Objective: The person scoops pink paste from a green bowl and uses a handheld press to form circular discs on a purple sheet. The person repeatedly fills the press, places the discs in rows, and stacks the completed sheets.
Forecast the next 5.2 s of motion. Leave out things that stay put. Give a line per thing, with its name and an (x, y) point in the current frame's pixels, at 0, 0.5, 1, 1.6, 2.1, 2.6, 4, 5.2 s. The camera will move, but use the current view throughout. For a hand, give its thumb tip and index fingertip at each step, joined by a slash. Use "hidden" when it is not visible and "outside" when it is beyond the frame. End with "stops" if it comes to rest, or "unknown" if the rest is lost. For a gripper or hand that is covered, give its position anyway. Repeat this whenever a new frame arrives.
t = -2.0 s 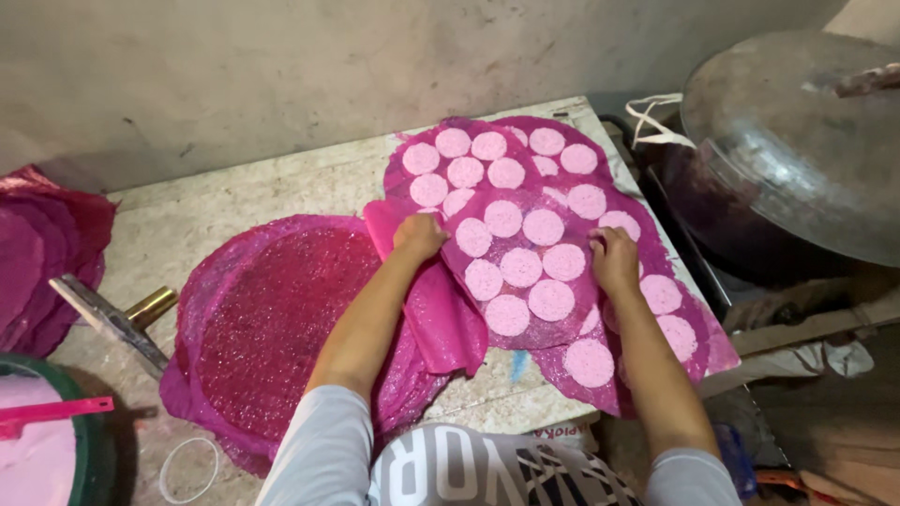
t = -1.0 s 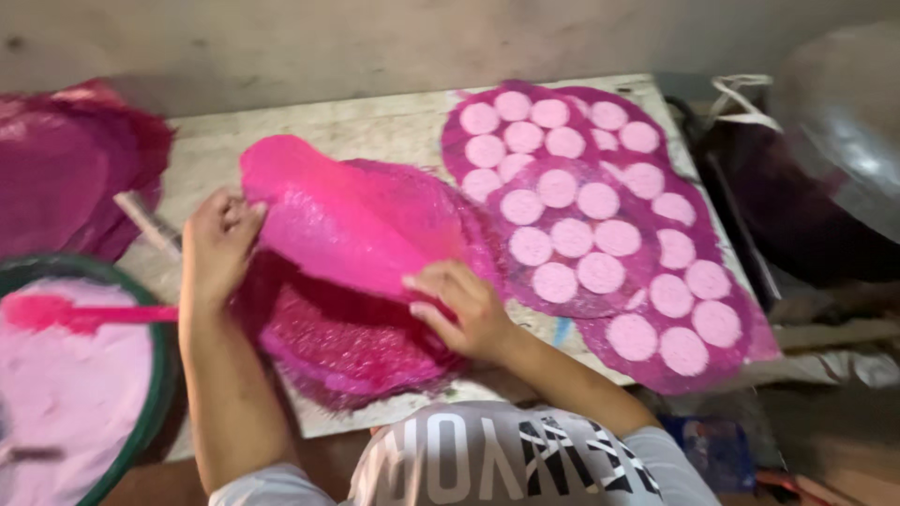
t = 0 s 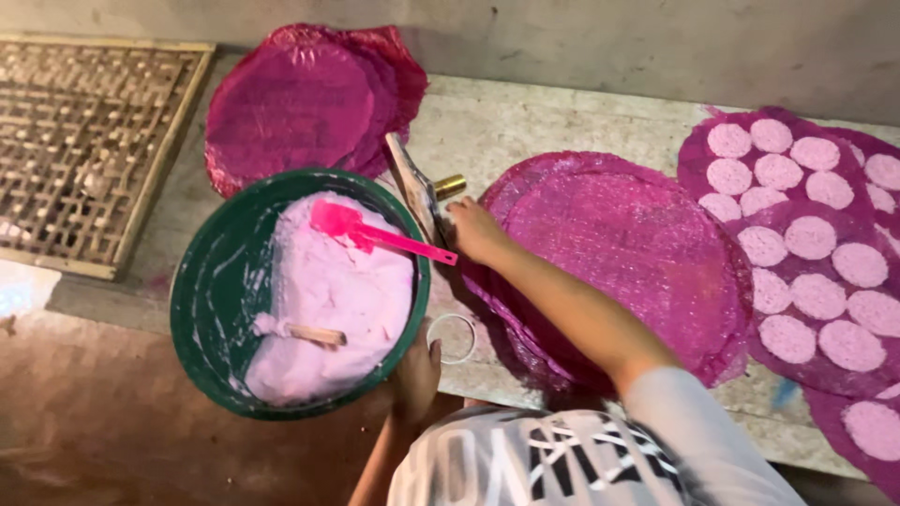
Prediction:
wooden press base with brass cylinder: (429, 200) (434, 160) (569, 323) (541, 469) (322, 394) (207, 335) (185, 327) (301, 304)
wooden press plunger: (411, 190) (416, 149) (588, 310) (605, 466) (422, 278) (184, 251) (177, 243) (318, 225)
white plastic ring: (451, 339) (509, 332) (528, 307) (551, 275) stops
wooden spatula stick: (307, 333) (307, 333) (307, 333) (307, 333) (307, 333) (267, 309) (244, 323) (258, 286)
left hand: (439, 340)/(426, 317) (484, 329)/(481, 318) (621, 362)/(610, 301) outside/(586, 480) (275, 470)/(289, 422) (145, 345)/(115, 330) (97, 330)/(78, 327) (224, 332)/(187, 287)
right hand: (449, 230)/(450, 213) (431, 176)/(447, 167) (685, 368)/(673, 351) outside (402, 292)/(384, 291) (270, 312)/(271, 298) (249, 335)/(230, 309) (262, 295)/(241, 295)

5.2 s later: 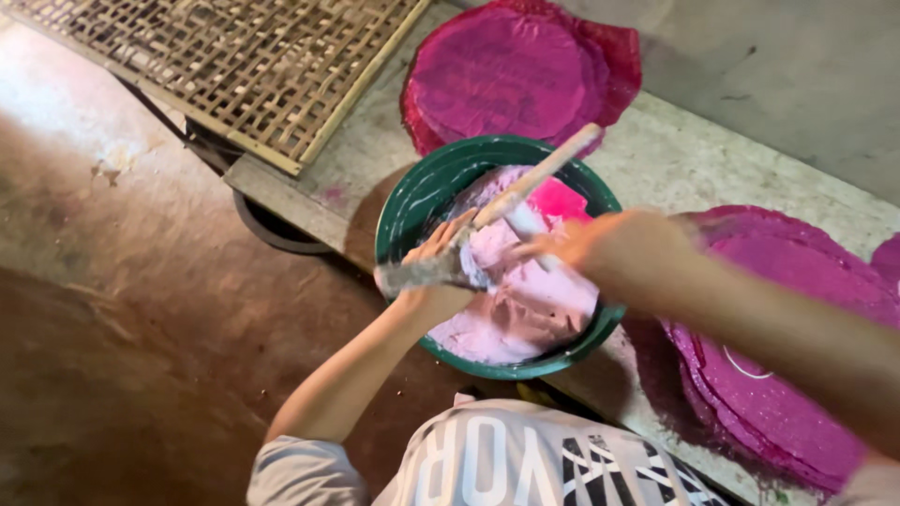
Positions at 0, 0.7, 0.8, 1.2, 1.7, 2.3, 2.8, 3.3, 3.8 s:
wooden press base with brass cylinder: (464, 267) (461, 254) (425, 230) (428, 197) (441, 221) (445, 258) (445, 249) (432, 230) (460, 214)
wooden press plunger: (509, 201) (503, 198) (460, 162) (451, 125) (482, 138) (493, 207) (493, 196) (470, 169) (484, 122)
wooden spatula stick: (541, 250) (557, 267) (568, 244) (507, 268) (547, 242) (566, 273) (564, 265) (568, 249) (529, 230)
left hand: (485, 278)/(473, 221) (475, 243)/(477, 213) (461, 228)/(460, 201) (451, 202)/(437, 159) (454, 192)/(429, 142) (473, 259)/(467, 225) (472, 257)/(460, 200) (461, 228)/(454, 194) (470, 210)/(448, 162)
right hand: (579, 267)/(547, 255) (572, 293)/(549, 270) (610, 285)/(573, 249) (553, 293)/(537, 261) (585, 272)/(570, 250) (607, 300)/(585, 276) (599, 294)/(582, 270) (606, 294)/(583, 265) (549, 277)/(538, 247)

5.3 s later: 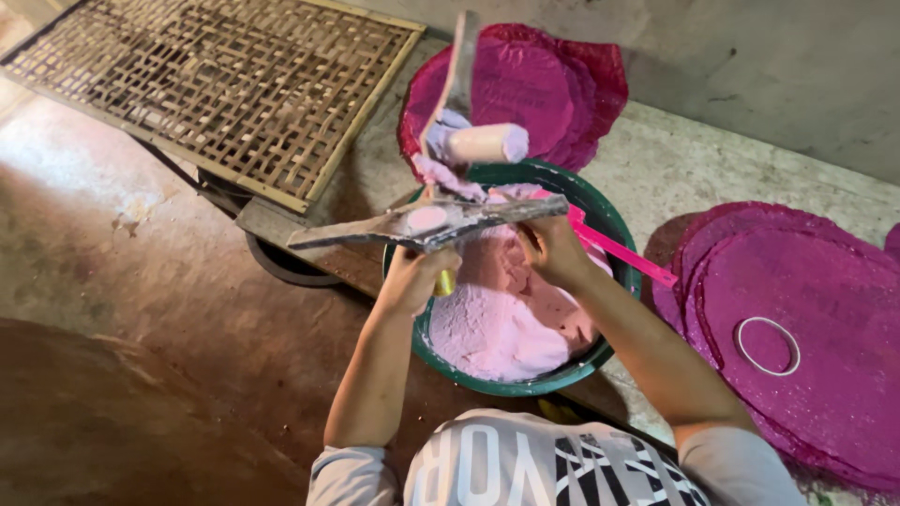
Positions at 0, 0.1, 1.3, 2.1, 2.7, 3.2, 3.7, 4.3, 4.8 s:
wooden press base with brass cylinder: (427, 225) (415, 222) (897, 483) (881, 381) (837, 368) (822, 340) (828, 346) (862, 332) outside
wooden press plunger: (457, 141) (440, 134) outside outside (864, 342) (856, 328) (866, 328) outside outside
white plastic ring: (768, 346) (768, 346) (768, 346) (768, 346) (768, 346) (768, 346) (768, 346) (768, 346) (795, 327)
wooden spatula stick: (471, 194) (462, 197) (547, 303) stops
left hand: (454, 257)/(450, 231) (442, 250)/(429, 208) outside (785, 285)/(804, 261) (730, 264)/(742, 260) (736, 236)/(755, 238) (744, 245)/(763, 246) (788, 320)/(780, 271) (788, 368)/(786, 284)
right hand: (515, 229)/(503, 212) (519, 236)/(509, 216) outside outside outside outside/(873, 391) outside/(899, 414) outside outside

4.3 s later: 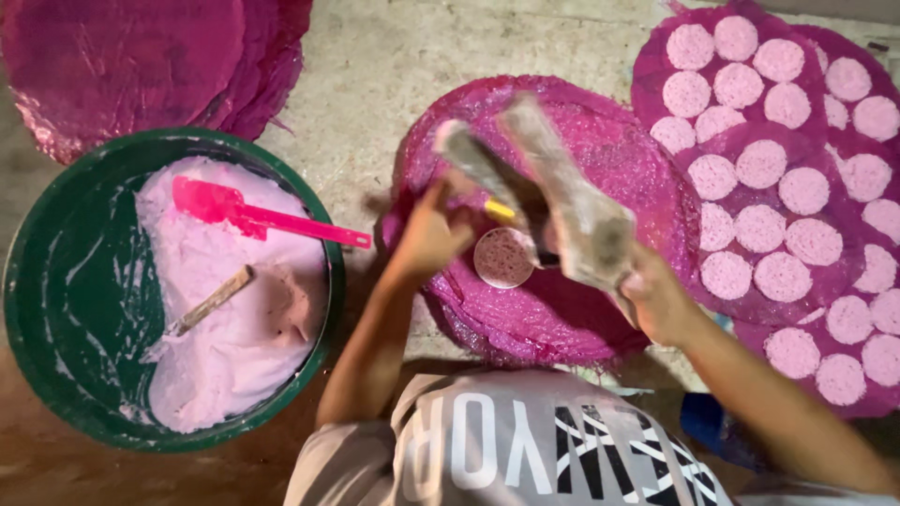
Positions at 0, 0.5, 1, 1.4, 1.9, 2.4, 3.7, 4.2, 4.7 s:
wooden press base with brass cylinder: (527, 211) (660, 216) (534, 233) (480, 203) (499, 192) (492, 207) (783, 237) (689, 269) outside
wooden press plunger: (591, 232) (715, 245) (574, 215) (497, 173) (520, 165) (511, 180) (820, 255) (730, 303) outside
white plastic ring: (505, 257) (497, 211) (489, 212) (489, 212) (489, 212) (489, 212) (508, 173) (519, 122) (519, 122)
left hand: (474, 216)/(465, 157) (501, 255)/(481, 166) (441, 141)/(498, 114) (360, 123)/(395, 129) (397, 118)/(419, 127) (396, 125)/(417, 133) (540, 194)/(494, 117) (636, 257)/(690, 239) outside/(506, 479)
right hand: (625, 276)/(580, 246) (731, 303)/(672, 234) (622, 242)/(598, 277) (540, 183)/(562, 230) (550, 177)/(580, 208) (543, 185)/(567, 226) (814, 307)/(738, 292) (732, 355)/(727, 332) outside/(596, 487)

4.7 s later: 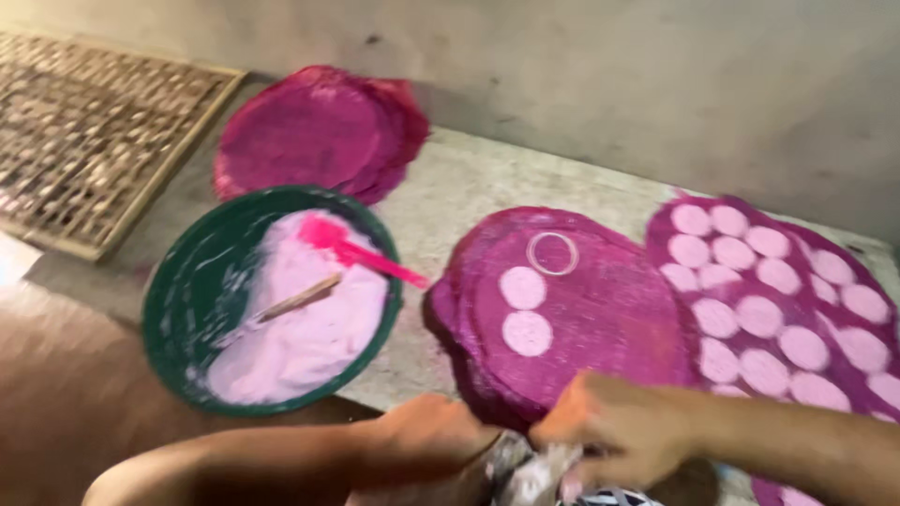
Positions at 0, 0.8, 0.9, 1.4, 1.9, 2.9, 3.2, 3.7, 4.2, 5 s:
wooden press base with brass cylinder: (506, 467) (158, 327) (101, 335) (148, 325) (145, 320) (206, 307) (196, 304) (169, 289) (221, 302) (198, 264)
wooden press plunger: (541, 475) (170, 236) (127, 253) (161, 255) (159, 250) (241, 243) (225, 238) (194, 223) (258, 239) (191, 184)
wooden spatula stick: (292, 302) (292, 302) (280, 306) (329, 255) (322, 336) (272, 282) (277, 291) (276, 269) (268, 292) (295, 288)
left hand: (486, 478)/(504, 451) (174, 344)/(171, 328) (156, 325)/(146, 314) (175, 303)/(141, 281) (177, 297)/(141, 272) (235, 310)/(215, 266) (221, 305)/(206, 269) (200, 288)/(177, 245) (238, 293)/(229, 259) (210, 255)/(177, 226)
right hand: (571, 495)/(577, 448) (249, 245)/(215, 231) (278, 282)/(266, 265) (336, 263)/(316, 251) (341, 338)/(313, 328) (262, 304)/(256, 286) (276, 303)/(272, 290) (264, 288)/(256, 273) (250, 301)/(239, 286) (288, 297)/(280, 274)

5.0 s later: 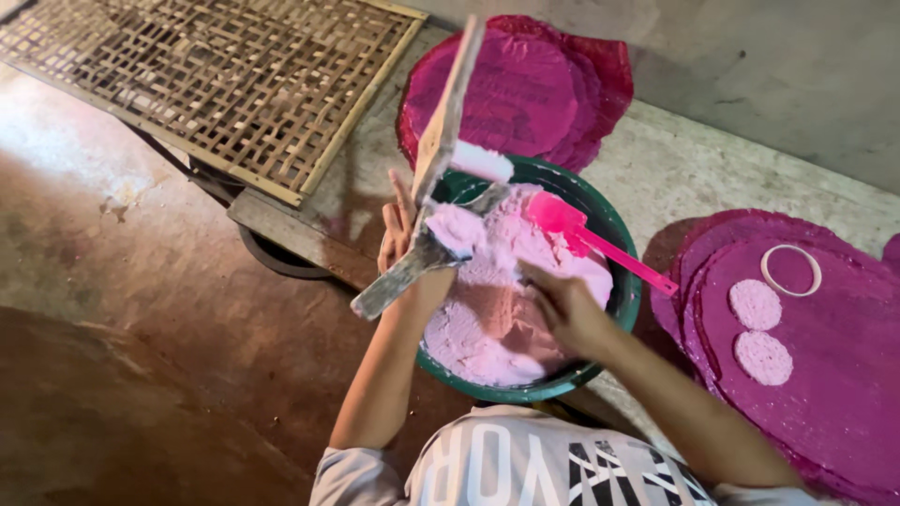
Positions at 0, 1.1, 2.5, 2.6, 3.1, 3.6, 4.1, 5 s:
bright pink plastic sheet: (816, 344) (816, 344) (816, 344) (849, 382) (879, 350) stops
stack of purple mesh sheets: (799, 342) (799, 342) (799, 342) outside (856, 359) stops
wooden press base with brass cylinder: (443, 239) (732, 403) outside outside outside (827, 391) (771, 322) (764, 318)
wooden press plunger: (450, 152) outside outside outside outside outside (815, 312) (805, 311)
white plastic ring: (790, 270) (790, 270) (790, 270) (790, 270) (723, 348) (739, 347) stops
wooden spatula stick: (517, 274) hidden (503, 336) stops
left hand: (454, 231)/(429, 196) (773, 445)/(773, 401) (695, 362)/(676, 329) (712, 390)/(679, 340) (732, 390)/(749, 369) (764, 258)/(834, 249) (698, 223)/(720, 219) (709, 214)/(729, 217)
right hand: (532, 289)/(519, 261) outside outside outside outside/(889, 453) outside/(849, 455) (861, 341)/(840, 410) (834, 341)/(821, 390)

